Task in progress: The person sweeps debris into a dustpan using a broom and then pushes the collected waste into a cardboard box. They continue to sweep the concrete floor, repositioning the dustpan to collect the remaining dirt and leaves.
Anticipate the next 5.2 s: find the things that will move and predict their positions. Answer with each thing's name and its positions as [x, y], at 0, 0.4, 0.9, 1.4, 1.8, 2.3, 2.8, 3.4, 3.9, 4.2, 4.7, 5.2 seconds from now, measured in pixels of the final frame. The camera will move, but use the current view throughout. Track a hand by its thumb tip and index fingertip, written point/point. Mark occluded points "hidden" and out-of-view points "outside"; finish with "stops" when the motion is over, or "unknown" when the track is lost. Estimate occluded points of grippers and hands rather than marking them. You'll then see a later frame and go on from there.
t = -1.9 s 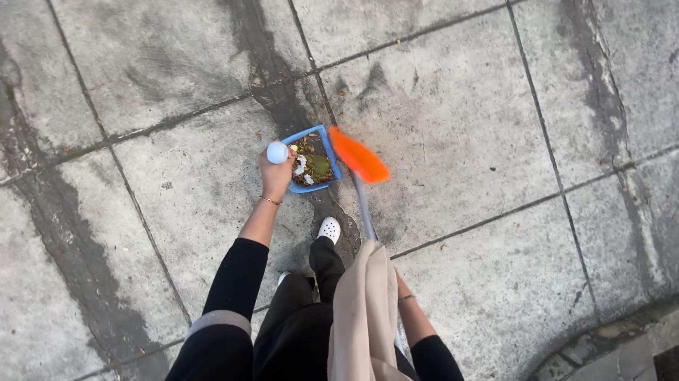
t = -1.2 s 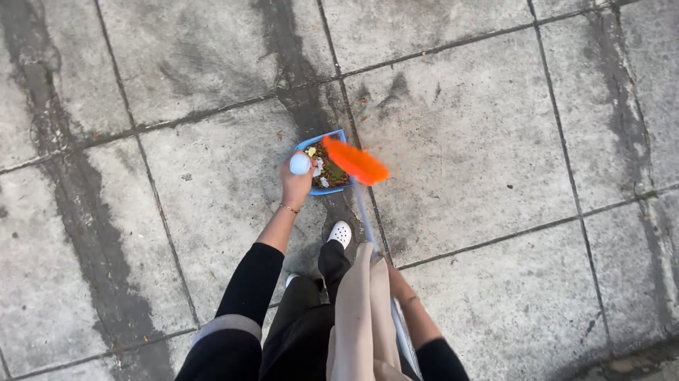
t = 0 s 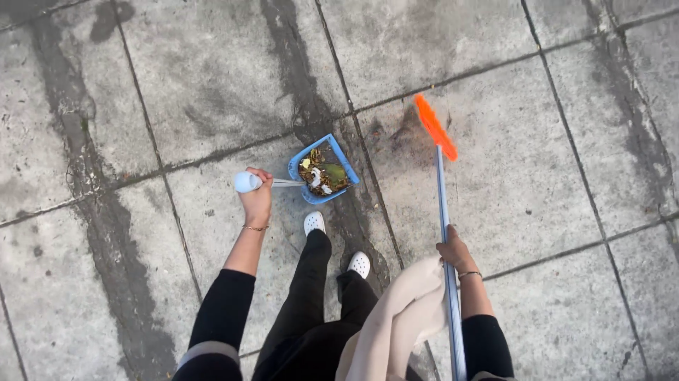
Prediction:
blue long-handled dustpan: [320, 170] [304, 138] [295, 136] [293, 136] [289, 134] [293, 137] [293, 139] [306, 167] [331, 171] [358, 158] [378, 126] [380, 114]
broom with orange bristles: [437, 133] [363, 141] [391, 122] [336, 122] [338, 139] [381, 133] [331, 130] [323, 169] [403, 194] [427, 267] [382, 189] [417, 236]
left hand: [275, 177]/[267, 177] [273, 138]/[267, 134] [276, 128]/[272, 127] [273, 130]/[268, 129] [270, 132]/[264, 130] [268, 137]/[261, 134] [265, 131]/[257, 126] [290, 143]/[288, 142] [294, 141]/[289, 135] [320, 120]/[317, 112] [363, 84]/[360, 77] [371, 78]/[372, 71]
right hand: [438, 247]/[449, 223] [368, 248]/[377, 227] [386, 236]/[397, 216] [370, 261]/[375, 232] [354, 253]/[364, 226] [374, 245]/[386, 223] [347, 287]/[367, 260] [339, 287]/[354, 277] [359, 330]/[369, 322] [357, 354]/[375, 348] [288, 244]/[311, 245] [302, 255]/[327, 264]

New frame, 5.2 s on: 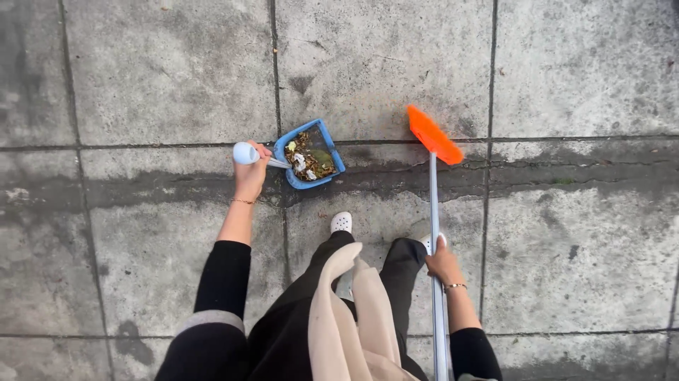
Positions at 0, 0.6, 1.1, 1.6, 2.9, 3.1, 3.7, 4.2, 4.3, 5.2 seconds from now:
blue long-handled dustpan: [308, 156] [296, 155] [297, 158] [336, 138] [385, 128] [384, 127] [378, 134] [384, 133] stops
broom with orange bristles: [434, 140] [398, 133] [323, 155] [474, 146] [396, 125] [454, 122] [389, 131] [442, 164] [408, 158] [393, 139]
left hand: [269, 156]/[263, 156] [263, 154]/[257, 154] [266, 151]/[260, 150] [291, 129]/[282, 125] [362, 127]/[359, 126] [359, 128]/[355, 126] [356, 129]/[352, 127] [357, 131]/[357, 128] [360, 130]/[362, 128] [379, 107]/[375, 103]
right hand: [422, 260]/[437, 237] [422, 274]/[432, 246] [366, 266]/[369, 247] [454, 273]/[473, 254] [394, 268]/[399, 264] [433, 279]/[443, 272] [390, 282]/[400, 278] [408, 271]/[415, 271] [389, 265]/[397, 264] [395, 261]/[407, 256]

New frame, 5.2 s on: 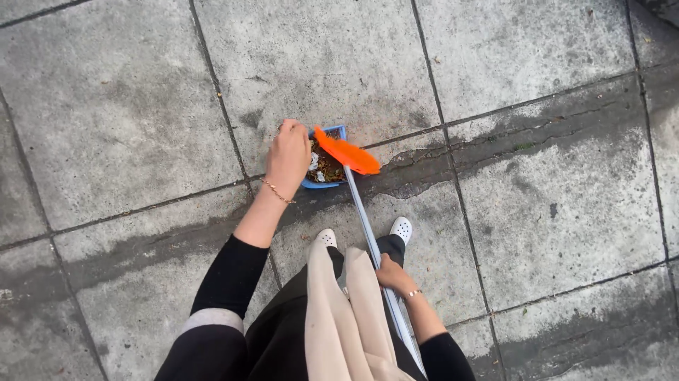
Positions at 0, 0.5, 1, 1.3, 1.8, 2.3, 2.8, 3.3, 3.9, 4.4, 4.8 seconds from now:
blue long-handled dustpan: [324, 164] [322, 160] [325, 161] [325, 158] [329, 143] [334, 119] [318, 97] [305, 102] [316, 109] [315, 114] [311, 108]
broom with orange bristles: [347, 156] [432, 149] [361, 140] [418, 140] [396, 112] [378, 123] [417, 62] [362, 80] [346, 99] [337, 129] [402, 114]
left hand: [311, 138]/[306, 135] [304, 150]/[301, 151] [307, 130]/[303, 124] [307, 132]/[304, 110] [312, 126]/[309, 123] [279, 82]/[276, 82] [267, 76]/[265, 76] [279, 78]/[276, 77] [284, 86]/[283, 77] [286, 88]/[277, 76] [294, 92]/[286, 76]
right hand: [376, 273]/[388, 265] [427, 266]/[437, 261] [402, 285]/[411, 276] [416, 257]/[426, 249] [432, 258]/[441, 246] [422, 232]/[428, 225] [443, 176]/[452, 167] [442, 202]/[445, 188] [436, 239]/[437, 226] [394, 238]/[403, 226] [407, 241]/[416, 232]

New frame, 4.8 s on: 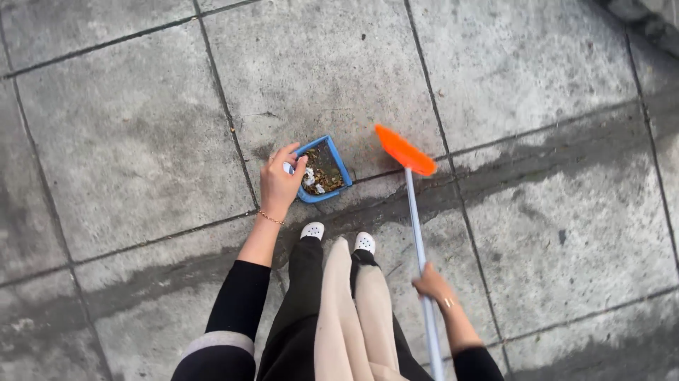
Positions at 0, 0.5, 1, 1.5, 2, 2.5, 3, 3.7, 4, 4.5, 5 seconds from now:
blue long-handled dustpan: [320, 169] [323, 175] [429, 235] [556, 316] [574, 328] [568, 317] [575, 304] [570, 296] [596, 302] [658, 348] [665, 351]
broom with orange bristles: [405, 155] [349, 162] [474, 289] [473, 369] [510, 337] [513, 281] [494, 292] [491, 277] [556, 325] [558, 332] [592, 363]
left hand: [304, 156]/[297, 142] [293, 142]/[283, 138] [435, 182]/[432, 170] [568, 284]/[570, 277] [604, 309]/[612, 307] [598, 297]/[610, 297] [589, 292]/[602, 298] [597, 290]/[605, 287] [647, 270]/[642, 265] outside/[675, 315] outside/[675, 339]
right hand: [413, 278]/[422, 269] [340, 306]/[352, 300] [373, 363]/[377, 364] outside outside [401, 354]/[407, 351] [398, 319]/[400, 318] [396, 305]/[402, 307] [436, 351]/[442, 356] [469, 356]/[474, 351] outside

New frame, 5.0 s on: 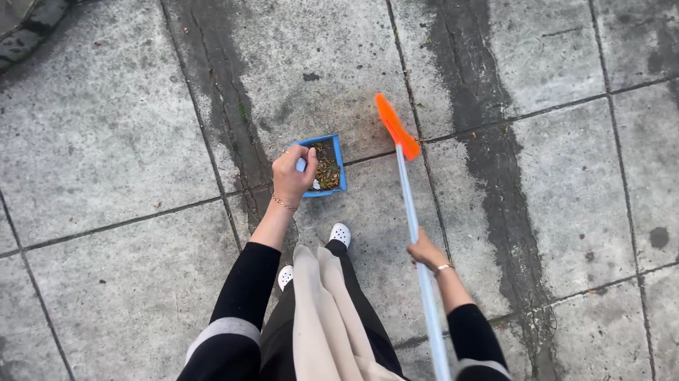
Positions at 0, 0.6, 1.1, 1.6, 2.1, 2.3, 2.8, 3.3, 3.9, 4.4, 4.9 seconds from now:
blue long-handled dustpan: [321, 166] [345, 177] [391, 173] [387, 163] [417, 124] [448, 95] [479, 85] [472, 85] [440, 60] [354, 6] outside
broom with orange bristles: [398, 131] [406, 151] [403, 179] [405, 167] [495, 108] [529, 103] [444, 104] [436, 114] outside [420, 23] outside
left hand: [312, 149]/[307, 156] [331, 141]/[320, 154] [394, 156]/[379, 161] [404, 146]/[390, 149] [414, 85]/[399, 95] [431, 72]/[418, 84] [479, 68]/[469, 77] [467, 67]/[457, 76] [365, 14]/[358, 30] outside outside
right hand: [409, 253]/[415, 229] [409, 299]/[420, 267] [374, 294]/[387, 273] [369, 282]/[386, 263] [449, 228]/[465, 214] [480, 207]/[496, 197] [464, 253]/[471, 226] [448, 244]/[452, 221] [423, 141]/[425, 128] [415, 136]/[419, 129] [385, 120]/[395, 110]

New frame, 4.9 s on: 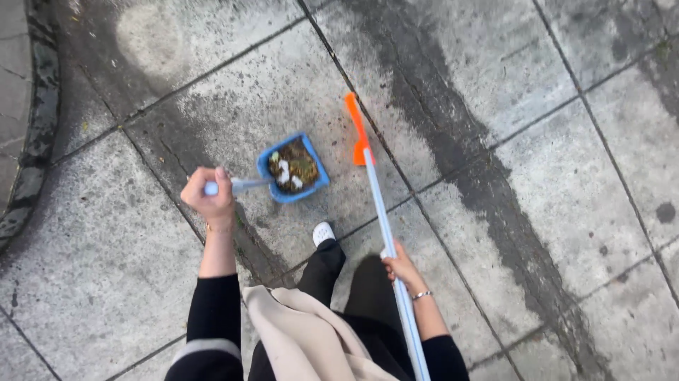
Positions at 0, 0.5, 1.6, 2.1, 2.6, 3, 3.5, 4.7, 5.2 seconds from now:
blue long-handled dustpan: [292, 168] [304, 93] outside outside outside outside outside outside outside
broom with orange bristles: [361, 134] [324, 6] [356, 38] outside outside [333, 21] outside [364, 56] [374, 93]
left hand: [220, 162]/[220, 177] [186, 81]/[198, 99] outside outside outside outside outside outside outside
right hand: [383, 258]/[388, 237] [352, 148]/[356, 137] [347, 159]/[359, 145] [299, 99]/[314, 89] [301, 125]/[322, 115] [296, 131]/[313, 122] [290, 105]/[310, 99] [295, 159]/[320, 155] [314, 179]/[334, 172]

